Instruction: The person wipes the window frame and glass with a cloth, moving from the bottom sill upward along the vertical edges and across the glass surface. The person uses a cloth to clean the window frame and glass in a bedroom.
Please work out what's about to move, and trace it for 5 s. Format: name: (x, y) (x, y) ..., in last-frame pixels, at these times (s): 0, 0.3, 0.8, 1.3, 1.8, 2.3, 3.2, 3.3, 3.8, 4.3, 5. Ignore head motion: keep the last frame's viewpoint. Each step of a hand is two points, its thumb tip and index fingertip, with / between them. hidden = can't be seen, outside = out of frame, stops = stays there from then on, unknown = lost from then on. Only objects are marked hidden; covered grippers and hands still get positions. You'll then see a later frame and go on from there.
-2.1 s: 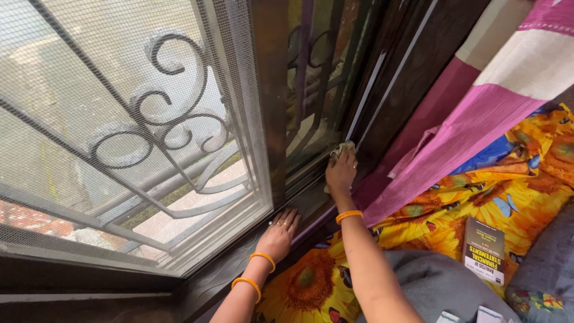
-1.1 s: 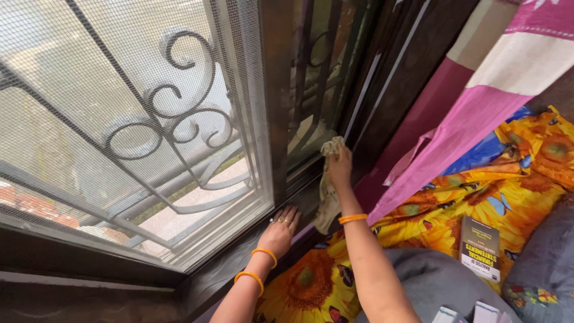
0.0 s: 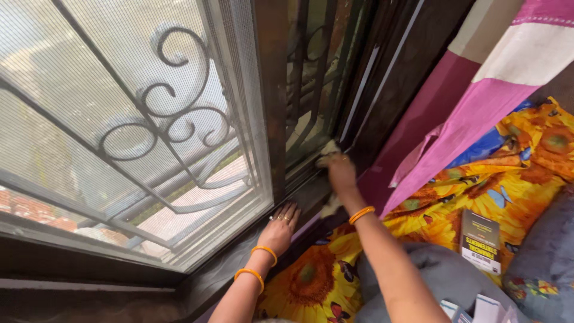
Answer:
crumpled beige cleaning cloth: (329, 154) (337, 148) (311, 189) (352, 146) (302, 190) (317, 177) (321, 177) (305, 192) (365, 170) (336, 199) (307, 232)
left hand: (289, 227)/(297, 208) (291, 225)/(298, 206) (290, 229)/(297, 210) (291, 226)/(298, 207) (292, 233)/(292, 207) (291, 226)/(297, 208) (293, 224)/(298, 204) (292, 222)/(298, 203) (295, 222)/(298, 203) (295, 221)/(298, 203) (301, 235)/(297, 214)
right hand: (331, 165)/(326, 163) (335, 163)/(329, 153) (325, 193)/(317, 179) (354, 158)/(351, 145) (310, 210)/(302, 196) (328, 193)/(317, 179) (325, 192)/(317, 179) (312, 209)/(305, 195) (353, 172)/(364, 164) (324, 198)/(328, 193) (307, 241)/(308, 222)

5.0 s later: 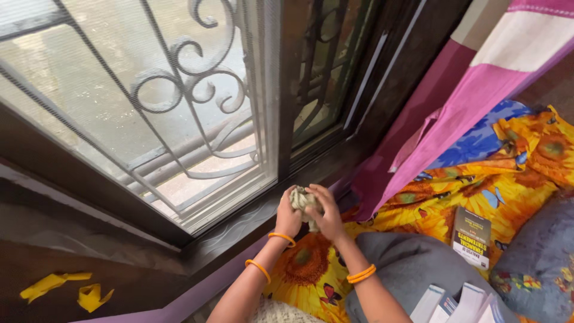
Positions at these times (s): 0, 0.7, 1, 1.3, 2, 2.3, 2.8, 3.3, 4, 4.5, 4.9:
crumpled beige cleaning cloth: (304, 203) (324, 152) (291, 171) (333, 142) (294, 167) (327, 145) (298, 150) (335, 128) (308, 149) (337, 133) (296, 172)
left hand: (297, 207)/(295, 187) (270, 212)/(280, 191) (273, 206)/(281, 185) (274, 204)/(284, 185) (280, 204)/(287, 188) (279, 204)/(287, 188) (279, 202)/(287, 185) (283, 198)/(289, 183) (280, 202)/(289, 184) stops
right hand: (303, 208)/(305, 192) (315, 163)/(324, 151) (286, 189)/(288, 178) (334, 153)/(335, 141) (293, 182)/(294, 172) (329, 155)/(329, 145) (300, 170)/(297, 156) (338, 138)/(335, 129) (310, 161)/(307, 154) (336, 146)/(337, 136) (299, 184)/(295, 175)

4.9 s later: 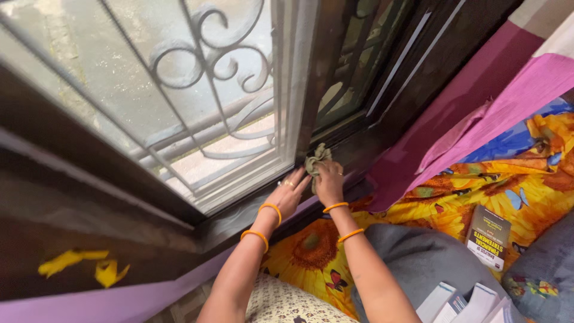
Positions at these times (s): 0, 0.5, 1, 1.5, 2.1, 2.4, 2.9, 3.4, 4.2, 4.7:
crumpled beige cleaning cloth: (317, 161) (256, 200) (207, 224) (206, 233) (232, 210) (208, 228) (282, 189) (215, 227) (204, 236) (296, 173)
left hand: (297, 195)/(308, 176) (281, 242)/(284, 227) (239, 265)/(239, 249) (224, 270)/(223, 256) (221, 272)/(221, 258) (222, 270)/(221, 257) (239, 261)/(243, 249) (225, 272)/(226, 259) (237, 265)/(239, 252) (276, 227)/(275, 201)
right hand: (318, 175)/(315, 165) (255, 223)/(253, 213) (213, 260)/(208, 250) (223, 254)/(213, 248) (233, 231)/(228, 219) (205, 254)/(200, 240) (287, 201)/(280, 195) (212, 248)/(207, 235) (207, 265)/(202, 257) (293, 189)/(291, 180)

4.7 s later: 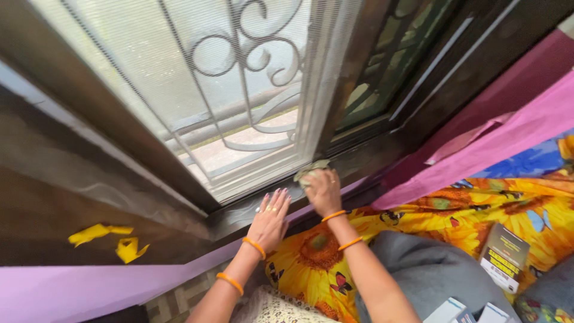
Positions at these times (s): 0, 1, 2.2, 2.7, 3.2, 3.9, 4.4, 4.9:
crumpled beige cleaning cloth: (310, 171) (398, 136) (407, 145) (345, 183) (337, 190) (267, 227) (261, 194) (315, 180)
left hand: (287, 222)/(288, 197) (301, 199)/(316, 182) (301, 196)/(317, 180) (305, 200)/(316, 185) (288, 220)/(286, 197) (262, 230)/(256, 207) (254, 233)/(241, 212) (261, 230)/(252, 207)
right hand: (306, 186)/(305, 178) (388, 139)/(393, 132) (409, 138)/(411, 137) (337, 182)/(348, 180) (337, 194)/(347, 189) (260, 233)/(255, 225) (245, 219)/(247, 208) (319, 194)/(316, 185)

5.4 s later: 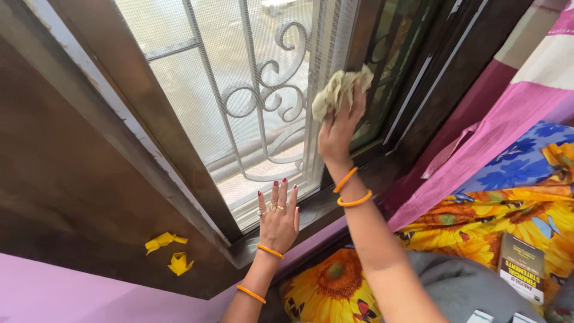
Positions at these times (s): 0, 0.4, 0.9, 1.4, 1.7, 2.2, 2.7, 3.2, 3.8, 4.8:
crumpled beige cleaning cloth: (339, 92) (324, 188) (324, 103) (295, 180) (261, 97) (263, 194) (182, 136) (232, 231) (285, 214) (297, 209)
left hand: (297, 209)/(293, 186) (291, 218)/(288, 194) (274, 219)/(267, 196) (266, 221)/(254, 200) (257, 225)/(241, 204) (270, 240)/(252, 226) (268, 257)/(256, 238) (262, 275)/(258, 263) (274, 256)/(256, 236) (254, 275)/(254, 251)
right hand: (330, 107)/(345, 83) (323, 195)/(327, 181) (309, 122)/(325, 99) (304, 198)/(298, 185) (249, 132)/(253, 109) (273, 213)/(261, 211) (184, 174)/(175, 154) (236, 257)/(225, 247) (290, 221)/(289, 219) (306, 214)/(309, 203)

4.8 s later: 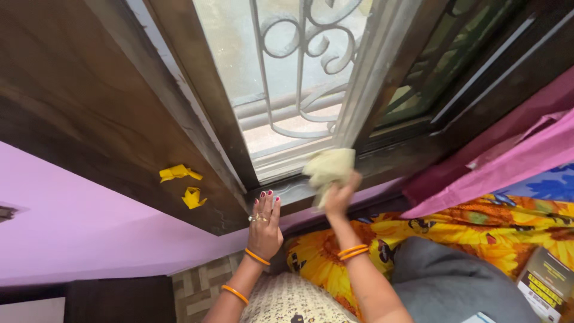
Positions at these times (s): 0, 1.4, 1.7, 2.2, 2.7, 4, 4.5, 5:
crumpled beige cleaning cloth: (328, 169) (342, 172) (271, 200) (351, 173) (272, 200) (410, 163) (429, 144) outside
left hand: (272, 221)/(277, 198) (286, 213)/(293, 195) (289, 208)/(290, 189) (276, 216)/(282, 197) (306, 209)/(309, 191) (358, 186)/(376, 173) (381, 185)/(391, 162) (442, 31)/outside
right hand: (336, 176)/(343, 166) (316, 180)/(330, 167) (267, 219)/(268, 201) (323, 175)/(335, 167) (279, 208)/(280, 191) (395, 172)/(400, 164) (436, 156)/(437, 143) outside

